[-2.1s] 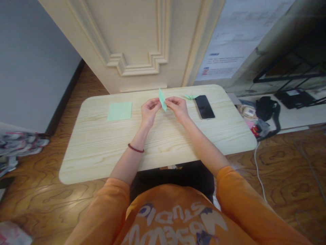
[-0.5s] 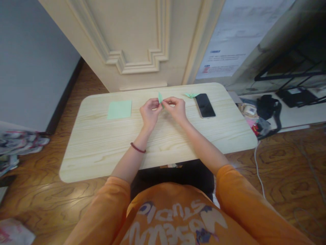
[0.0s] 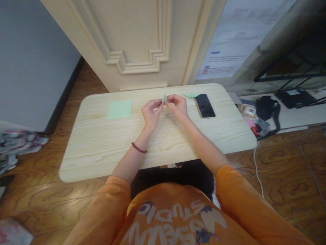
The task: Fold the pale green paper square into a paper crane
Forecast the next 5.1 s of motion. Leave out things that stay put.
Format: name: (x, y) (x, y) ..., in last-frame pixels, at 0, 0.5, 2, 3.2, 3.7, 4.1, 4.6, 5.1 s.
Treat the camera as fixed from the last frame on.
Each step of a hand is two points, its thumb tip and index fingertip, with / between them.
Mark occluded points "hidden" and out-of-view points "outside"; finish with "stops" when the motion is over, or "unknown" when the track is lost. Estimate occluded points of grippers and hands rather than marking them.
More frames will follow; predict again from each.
pale green folded paper crane: (165, 99) (165, 98) (164, 104) (163, 105) (161, 101) (158, 101) stops
left hand: (165, 102)/(163, 101) (164, 102)/(162, 99) (165, 102)/(162, 104) (166, 105)/(162, 106) (164, 100)/(160, 104) (160, 97)/(155, 101) stops
right hand: (163, 101)/(166, 101) (162, 102)/(166, 100) (162, 103)/(166, 102) (161, 110)/(165, 104) (159, 108)/(163, 111) (158, 107)/(161, 109) stops

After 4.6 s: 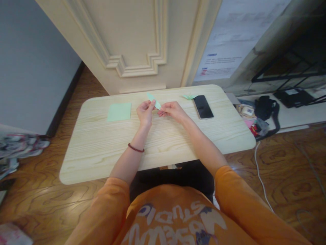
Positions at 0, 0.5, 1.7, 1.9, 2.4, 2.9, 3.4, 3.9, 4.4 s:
pale green folded paper crane: (155, 102) (155, 102) (164, 107) (163, 106) (161, 105) (161, 106) (164, 108) (161, 107) (160, 105)
left hand: (156, 98)/(152, 103) (156, 99)/(152, 103) (166, 110)/(164, 108) (165, 110)/(163, 107) (163, 109)/(158, 104) (163, 109)/(159, 102) (166, 111)/(162, 106) (163, 107)/(160, 105) (158, 103)/(158, 103)
right hand: (156, 108)/(159, 111) (156, 108)/(159, 110) (163, 104)/(162, 100) (164, 104)/(161, 97) (163, 104)/(159, 100) (162, 105)/(161, 101) (162, 105)/(164, 104) (162, 107)/(161, 106) (163, 107)/(160, 106)

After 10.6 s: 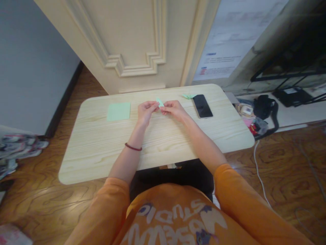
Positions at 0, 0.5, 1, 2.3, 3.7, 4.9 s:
pale green folded paper crane: (160, 103) (160, 105) (160, 106) (161, 107) (161, 112) (159, 109)
left hand: (160, 102)/(157, 104) (162, 102)/(159, 102) (161, 103)/(159, 104) (162, 105)/(160, 104) (165, 110)/(162, 111) (163, 106)/(159, 106)
right hand: (159, 109)/(161, 109) (160, 105)/(163, 105) (162, 103)/(164, 101) (162, 102)/(164, 101) (164, 109)/(166, 108) (162, 106)/(164, 106)

